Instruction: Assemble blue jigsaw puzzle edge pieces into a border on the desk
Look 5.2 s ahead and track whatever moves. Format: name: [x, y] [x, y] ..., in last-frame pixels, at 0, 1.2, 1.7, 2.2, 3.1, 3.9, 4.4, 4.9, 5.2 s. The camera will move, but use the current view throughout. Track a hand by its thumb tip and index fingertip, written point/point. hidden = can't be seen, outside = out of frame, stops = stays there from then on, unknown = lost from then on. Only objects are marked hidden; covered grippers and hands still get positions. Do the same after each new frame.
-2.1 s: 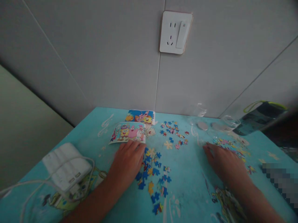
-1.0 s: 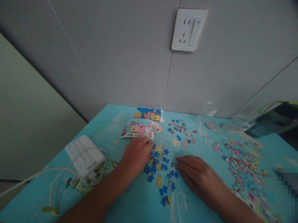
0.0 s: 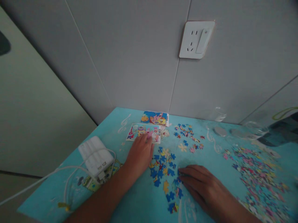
pastel SpongeBob picture card: [144, 133] [145, 133] [145, 133] [145, 133] [220, 155] [247, 142] [243, 142] [250, 146] [250, 146]
blue SpongeBob picture card: [155, 118] [155, 118] [155, 118] [155, 118] [155, 118] [155, 117] [154, 119] [143, 129] [141, 132]
left hand: [153, 145]/[154, 138] [157, 152]/[163, 149] [159, 150]/[162, 149] [149, 142]/[153, 134] [179, 162]/[188, 154] [156, 126]/[155, 119] [155, 128]/[155, 124] [145, 138]/[145, 136] [154, 145]/[156, 139]
right hand: [187, 186]/[177, 180] [189, 185]/[179, 178] [188, 184]/[179, 179] [188, 183]/[180, 179] [243, 167]/[226, 167] [270, 154]/[263, 152] [265, 155]/[269, 152] [264, 176]/[266, 157] [205, 181]/[200, 167]

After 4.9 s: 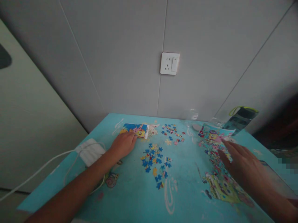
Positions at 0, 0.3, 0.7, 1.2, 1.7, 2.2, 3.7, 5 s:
blue and white multicolored puzzle piece: [169, 160] [169, 160] [168, 159] [170, 160] [172, 152] [169, 155] [174, 154] [173, 153]
left hand: [137, 137]/[137, 136] [144, 141]/[146, 136] [151, 152]/[157, 146] [151, 155]/[156, 148] [153, 159]/[157, 155] [157, 163]/[162, 155] [147, 152]/[147, 151] [143, 147]/[142, 149]
right hand: [221, 153]/[222, 140] [183, 161]/[179, 153] [170, 158]/[169, 158] [172, 160]/[172, 162] [174, 150]/[173, 151] [171, 153]/[171, 155] [178, 155]/[175, 155] [177, 156]/[175, 155]

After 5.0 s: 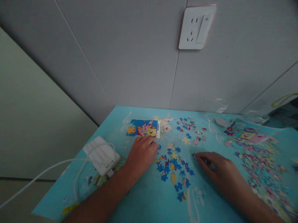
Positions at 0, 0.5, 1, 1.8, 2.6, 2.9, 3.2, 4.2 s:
blue puzzle piece: hidden hidden hidden hidden hidden [169, 151] [170, 151] [163, 147]
right hand: [201, 161]/[196, 157] [200, 161]/[195, 158] [198, 162]/[194, 159] [169, 182]/[160, 171] [172, 177]/[163, 168] [167, 182]/[160, 174] [172, 155]/[170, 153] [164, 150]/[162, 148]

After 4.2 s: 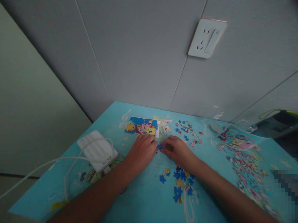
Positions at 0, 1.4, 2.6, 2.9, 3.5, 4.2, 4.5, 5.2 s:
blue puzzle piece: [161, 147] [169, 148] [176, 149] [176, 149] [176, 149] [176, 149] [176, 149] hidden
blue puzzle piece: hidden hidden hidden hidden [188, 161] [188, 162] [189, 161] [162, 147]
right hand: [163, 150]/[161, 147] [172, 149]/[171, 148] [182, 199]/[178, 193] [191, 174]/[188, 174] [193, 164]/[188, 160] [193, 164]/[188, 162] [192, 165]/[187, 160] [165, 146]/[162, 147]

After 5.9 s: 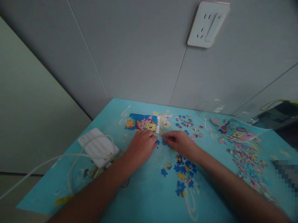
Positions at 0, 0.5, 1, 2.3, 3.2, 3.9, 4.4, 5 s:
blue puzzle piece: [164, 142] [185, 146] [185, 148] hidden hidden hidden hidden hidden
blue puzzle piece: hidden hidden hidden [176, 144] [170, 143] [162, 142] [165, 146] [164, 145]
right hand: [167, 140]/[161, 139] [189, 146]/[184, 145] [190, 149]/[185, 146] [177, 146]/[178, 144] [174, 145]/[170, 141] [167, 142]/[162, 139] [168, 142]/[170, 145] [198, 147]/[195, 147]

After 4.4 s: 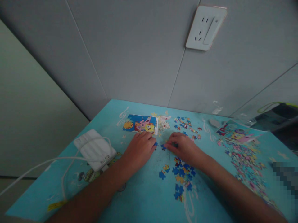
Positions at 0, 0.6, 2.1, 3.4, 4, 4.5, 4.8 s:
blue puzzle edge piece: hidden hidden [187, 151] [160, 144] stops
left hand: [156, 146]/[155, 145] [155, 146]/[155, 143] [167, 160]/[175, 154] [156, 146]/[154, 145] [156, 147]/[155, 146] [155, 146]/[156, 145] [156, 148]/[159, 144]
right hand: [167, 144]/[168, 147] [197, 149]/[193, 148] [191, 154]/[185, 151] [162, 143]/[159, 143] [162, 145]/[160, 146] [190, 142]/[184, 140] [196, 148]/[189, 144]

